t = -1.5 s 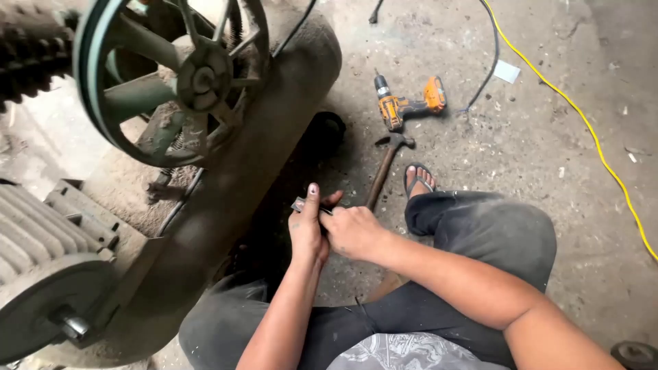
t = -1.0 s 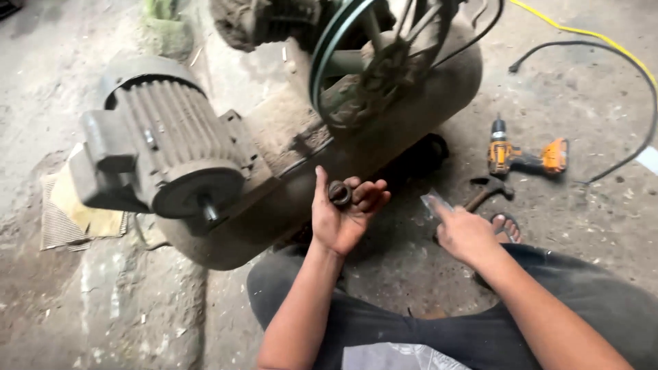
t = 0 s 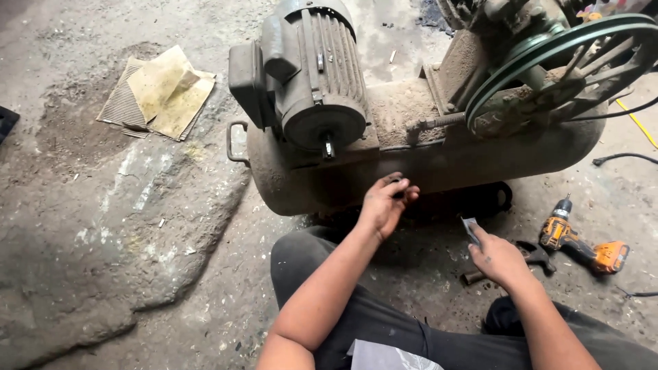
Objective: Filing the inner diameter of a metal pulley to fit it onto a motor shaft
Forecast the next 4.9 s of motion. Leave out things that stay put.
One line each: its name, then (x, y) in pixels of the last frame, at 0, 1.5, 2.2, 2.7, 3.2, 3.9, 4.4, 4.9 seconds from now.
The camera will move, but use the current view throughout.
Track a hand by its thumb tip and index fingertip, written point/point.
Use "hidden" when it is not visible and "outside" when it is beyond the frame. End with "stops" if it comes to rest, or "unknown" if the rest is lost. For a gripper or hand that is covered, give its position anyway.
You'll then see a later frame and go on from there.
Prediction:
small metal bushing sleeve: (397, 191) (337, 181) (422, 209) hidden hidden hidden hidden (362, 86)
flat gray metal file: (472, 231) (439, 217) (505, 216) (565, 275) (572, 310) (647, 264) (589, 221) (378, 79)
small dark spoked metal pulley: hidden hidden hidden hidden hidden (548, 223) (429, 214) (426, 201)
left hand: (407, 182)/(401, 175) (328, 173)/(342, 178) (424, 203)/(431, 190) (535, 244)/(517, 270) (446, 199)/(449, 200) (526, 217)/(530, 209) (423, 215)/(424, 209) (431, 211)/(433, 207)
right hand: (470, 247)/(471, 228) (450, 238)/(438, 216) (483, 228)/(488, 184) (552, 296)/(559, 282) (562, 318)/(579, 320) (615, 259)/(634, 278) (555, 224)/(576, 226) (356, 105)/(367, 86)

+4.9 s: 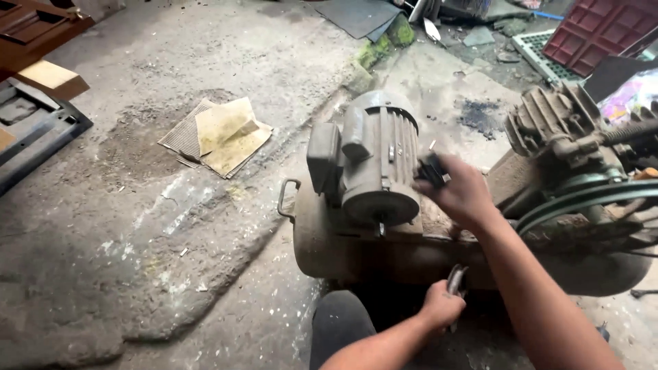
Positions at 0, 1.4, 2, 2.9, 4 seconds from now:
small metal bushing sleeve: (424, 173) (375, 133) stops
flat gray metal file: (437, 170) (518, 318) outside (528, 367) hidden
small dark spoked metal pulley: (454, 288) (498, 290) outside (548, 354) (400, 287)
left hand: (460, 299)/(462, 296) (477, 304)/(487, 289) (523, 366)/(551, 354) (524, 365)/(535, 329) (386, 336)/(369, 258)
right hand: (413, 187)/(425, 173) (501, 331)/(501, 316) outside outside/(513, 353) (382, 321)/(357, 299)

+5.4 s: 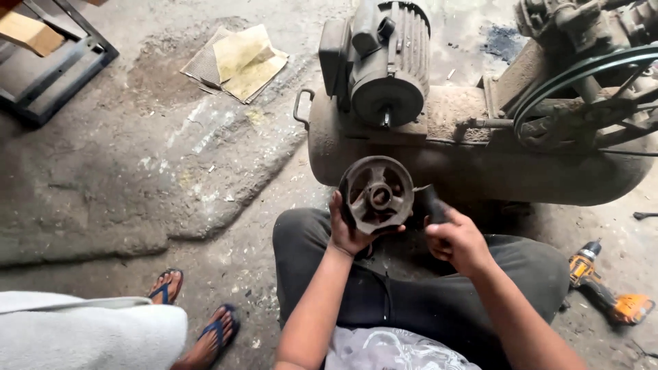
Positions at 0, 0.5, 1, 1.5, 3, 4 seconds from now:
small metal bushing sleeve: (386, 28) (386, 28) (386, 28) (386, 28) (411, 50) (497, 152)
flat gray metal file: (432, 205) (417, 221) (448, 206) (447, 196) (429, 39) (522, 156)
small dark spoked metal pulley: (377, 194) (413, 200) (389, 188) (423, 195) (384, 163) (393, 95)
left hand: (335, 189)/(377, 179) (402, 219)/(411, 182) (402, 226)/(373, 170) (392, 189)/(380, 170) (361, 175)/(364, 155) (359, 105)/(356, 92)
right hand: (430, 231)/(424, 218) (416, 234)/(425, 232) (446, 201)/(437, 193) (423, 208)/(434, 215) (386, 70)/(413, 40) (492, 155)/(511, 153)

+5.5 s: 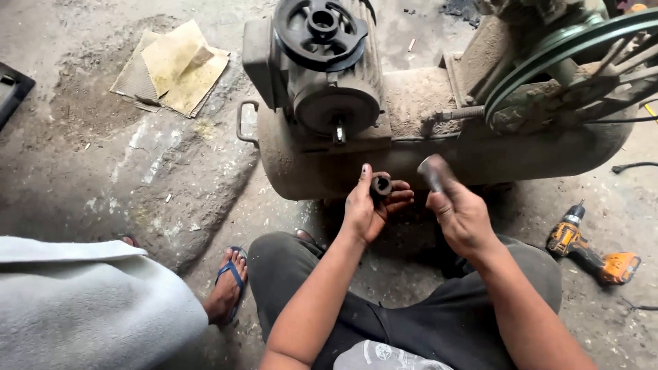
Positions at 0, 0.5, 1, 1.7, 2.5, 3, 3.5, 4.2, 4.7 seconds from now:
small metal bushing sleeve: (381, 186) (386, 189) (392, 191) (411, 192) (437, 206) (433, 206) (429, 206) (406, 192) hidden
flat gray metal file: (432, 177) (403, 200) (398, 198) (414, 202) (437, 214) (433, 219) (429, 225) (433, 220) hidden
left hand: (364, 165)/(388, 177) (372, 168)/(393, 177) (383, 169)/(395, 184) (405, 175)/(411, 180) (443, 183)/(442, 199) (441, 185)/(441, 195) (433, 178)/(442, 186) (388, 164)/(420, 183) (433, 182)/(439, 195)
right hand: (436, 191)/(427, 171) (402, 211)/(405, 187) (398, 198)/(397, 194) (406, 218)/(400, 199) (422, 237)/(422, 225) (418, 238)/(422, 226) (418, 229)/(422, 232) (430, 234)/(423, 206) (419, 226)/(421, 225)

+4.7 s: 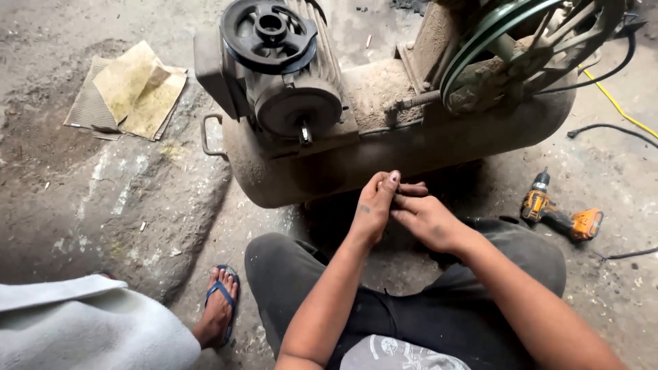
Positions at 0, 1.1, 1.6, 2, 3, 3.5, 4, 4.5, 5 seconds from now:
small metal bushing sleeve: hidden (388, 187) (390, 190) (390, 196) (391, 191) (393, 192) (394, 192) (395, 205) (386, 200)
flat gray metal file: hidden (394, 197) (394, 201) (395, 205) (393, 210) (397, 209) (401, 208) (395, 214) (447, 185)
left hand: (401, 167)/(409, 179) (382, 168)/(391, 180) (389, 173)/(396, 183) (388, 173)/(391, 184) (382, 168)/(406, 184) (387, 177)/(400, 192) (381, 174)/(408, 193) (391, 176)/(408, 194) (368, 172)/(400, 203)
right hand: (397, 212)/(398, 210) (387, 196)/(390, 190) (389, 202)/(388, 195) (393, 224)/(385, 207) (389, 225)/(384, 199) (391, 220)/(387, 206) (389, 226)/(385, 212) (396, 227)/(389, 219) (425, 203)/(445, 162)

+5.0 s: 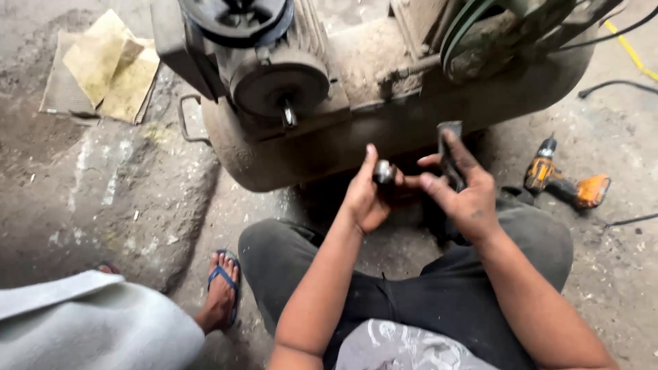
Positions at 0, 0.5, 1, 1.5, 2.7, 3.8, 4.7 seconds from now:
small metal bushing sleeve: (383, 173) (409, 174) (405, 177) (369, 167) (348, 181) (342, 192) (348, 178)
flat gray metal file: (450, 154) (424, 159) (413, 169) (404, 153) (374, 188) (373, 208) hidden
left hand: (364, 142)/(399, 175) (392, 152)/(415, 182) (392, 172)/(398, 180) (359, 173)/(370, 155) (348, 189)/(348, 166) (325, 174)/(354, 171) (369, 180)/(377, 180)
right hand: (426, 175)/(448, 129) (418, 168)/(418, 143) (414, 172)/(406, 153) (402, 174)/(399, 152) (359, 200)/(362, 174) (368, 221)/(358, 217) (374, 202)/(364, 185)

